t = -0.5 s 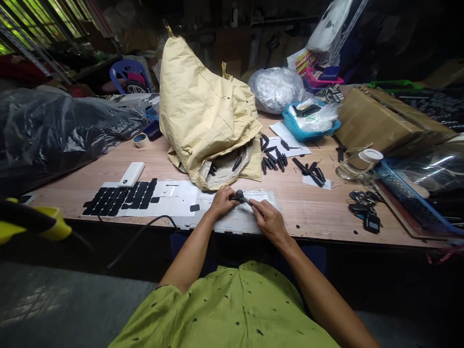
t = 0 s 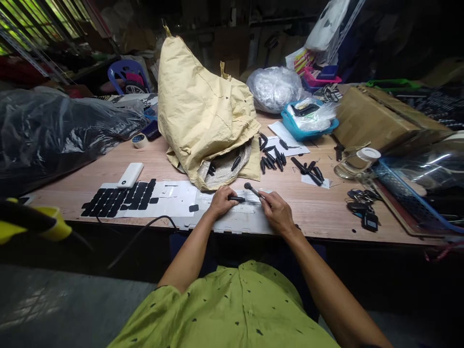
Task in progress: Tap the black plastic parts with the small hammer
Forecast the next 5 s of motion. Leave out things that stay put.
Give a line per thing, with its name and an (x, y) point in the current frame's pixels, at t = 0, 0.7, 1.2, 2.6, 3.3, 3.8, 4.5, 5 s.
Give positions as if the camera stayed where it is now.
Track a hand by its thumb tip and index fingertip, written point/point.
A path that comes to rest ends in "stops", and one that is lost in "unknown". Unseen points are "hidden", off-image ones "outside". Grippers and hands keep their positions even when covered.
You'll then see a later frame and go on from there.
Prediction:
small hammer with black handle: (265, 200) (275, 198) (272, 197) (278, 197) stops
black plastic part: (236, 198) (254, 261) hidden hidden hidden hidden hidden hidden
left hand: (236, 202)/(237, 198) (250, 259)/(253, 255) (244, 256)/(249, 248) (217, 171)/(222, 172) (218, 171)/(223, 173) (217, 171)/(222, 172) (219, 172)/(223, 173) (236, 166)/(233, 163)
right hand: (261, 198)/(255, 193) (264, 192)/(260, 190) (262, 191)/(258, 189) (222, 256)/(215, 263) (206, 250)/(203, 250) (194, 300)/(168, 268) (215, 270)/(194, 254) (273, 200)/(271, 194)

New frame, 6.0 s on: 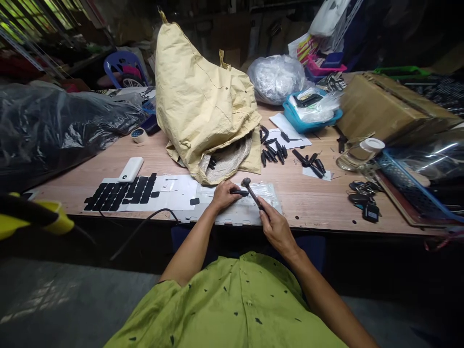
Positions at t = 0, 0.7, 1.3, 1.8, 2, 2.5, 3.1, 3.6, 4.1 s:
small hammer with black handle: (260, 205) (259, 210) (279, 187) stops
black plastic part: (239, 192) (238, 192) (238, 193) (254, 257) hidden hidden hidden hidden hidden
black plastic part: hidden hidden hidden hidden hidden hidden hidden (258, 158) (239, 190)
left hand: (239, 195)/(240, 191) (239, 195)/(240, 191) (238, 196)/(239, 192) (251, 257)/(253, 252) (239, 243)/(240, 236) (259, 257)/(264, 251) (263, 159)/(261, 159) (257, 164)/(255, 164) (239, 194)/(239, 189)
right hand: (260, 210)/(254, 196) (261, 215)/(253, 201) (276, 187)/(272, 181) stops

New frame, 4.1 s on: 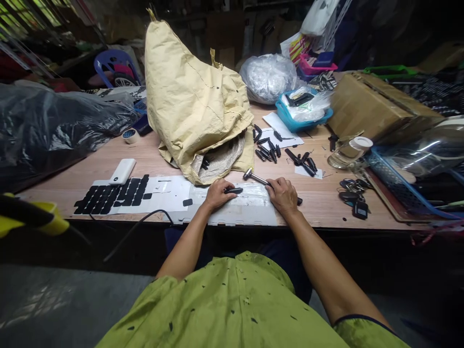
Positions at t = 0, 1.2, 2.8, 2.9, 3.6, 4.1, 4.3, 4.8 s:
small hammer with black handle: (272, 187) (258, 206) (270, 187) stops
right hand: (268, 186)/(266, 182) (260, 207)/(253, 200) (266, 186)/(263, 182) stops

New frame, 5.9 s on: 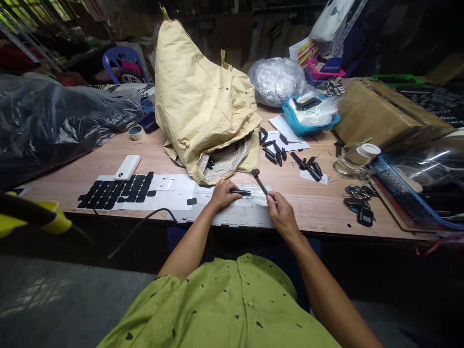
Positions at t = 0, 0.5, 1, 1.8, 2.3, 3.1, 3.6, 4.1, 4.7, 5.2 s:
small hammer with black handle: (269, 197) (257, 207) (268, 197) (276, 190) (275, 189) (276, 195) (275, 193) (274, 192) (274, 190) (278, 192)
left hand: (240, 196)/(239, 192) (241, 195)/(239, 193) (240, 195)/(239, 193) (241, 250)/(243, 245) (231, 236)/(235, 230) (284, 164)/(285, 154) (276, 166)/(279, 162) (273, 166)/(277, 169) (237, 192)/(247, 176) (236, 192)/(236, 189)
right hand: (267, 196)/(261, 194) (257, 209)/(249, 198) (267, 199)/(262, 190) (271, 188)/(268, 182) (270, 189)/(268, 182) (269, 191)/(267, 184) (268, 192)/(266, 185) (269, 189)/(266, 183) (270, 189)/(266, 183) (273, 190)/(269, 183)

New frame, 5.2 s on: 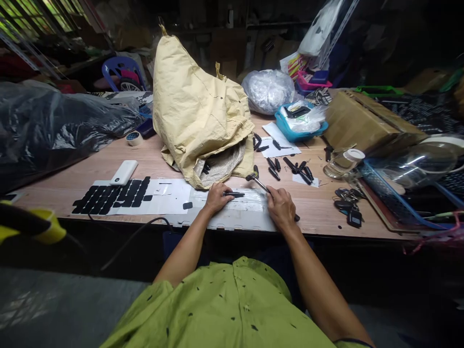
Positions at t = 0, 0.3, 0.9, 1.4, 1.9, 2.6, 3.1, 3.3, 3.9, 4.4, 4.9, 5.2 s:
small hammer with black handle: (273, 195) (257, 209) (255, 208) (267, 197) (267, 197) (266, 197) (266, 196) (266, 196) (266, 198) (265, 197) (267, 196) (260, 202)
black plastic part: (235, 194) (232, 194) (232, 195) (234, 195) (239, 208) (243, 252) hidden hidden hidden hidden hidden hidden
black plastic part: (256, 171) (256, 171) (256, 171) (256, 171) (256, 171) (256, 171) (256, 171) (256, 171) (258, 169) (236, 185) (233, 193) (234, 193)
left hand: (231, 196)/(232, 193) (232, 197)/(232, 193) (232, 197)/(232, 194) (232, 198)/(231, 195) (237, 210)/(237, 208) (236, 252)/(238, 247) (231, 249)/(238, 245) (247, 250)/(256, 249) (258, 171)/(257, 171) (238, 189)/(236, 188) (233, 197)/(232, 193) (234, 197)/(233, 194)
right hand: (268, 194)/(264, 187) (256, 208)/(249, 202) (254, 208)/(248, 202) (263, 196)/(259, 191) (263, 195)/(260, 190) (263, 195)/(260, 190) (262, 195)/(259, 190) (262, 195)/(259, 190) (261, 196)/(257, 191) (261, 195)/(259, 191) (263, 195)/(259, 189) (259, 200)/(253, 195)

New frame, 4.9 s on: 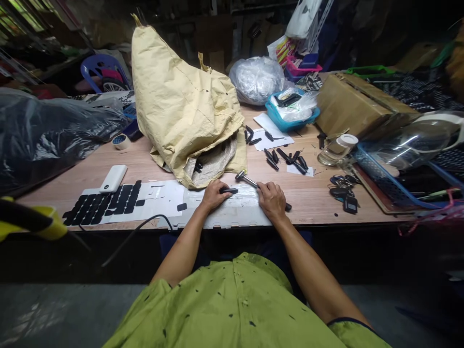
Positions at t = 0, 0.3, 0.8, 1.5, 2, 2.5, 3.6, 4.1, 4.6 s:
small hammer with black handle: (263, 190) (257, 197) (257, 201) (263, 187) stops
black plastic part: (229, 190) (230, 191) (229, 190) (229, 191) (234, 205) hidden hidden hidden hidden
black plastic part: (272, 164) (272, 164) (272, 164) (272, 164) (272, 164) (272, 164) (272, 166) (264, 164) (233, 191)
left hand: (230, 195)/(229, 190) (231, 194)/(229, 191) (232, 194)/(229, 191) (229, 195)/(229, 192) (236, 211)/(234, 208) unknown
right hand: (259, 189)/(255, 184) (255, 196)/(249, 190) (253, 201)/(247, 196) (259, 185)/(256, 181) stops

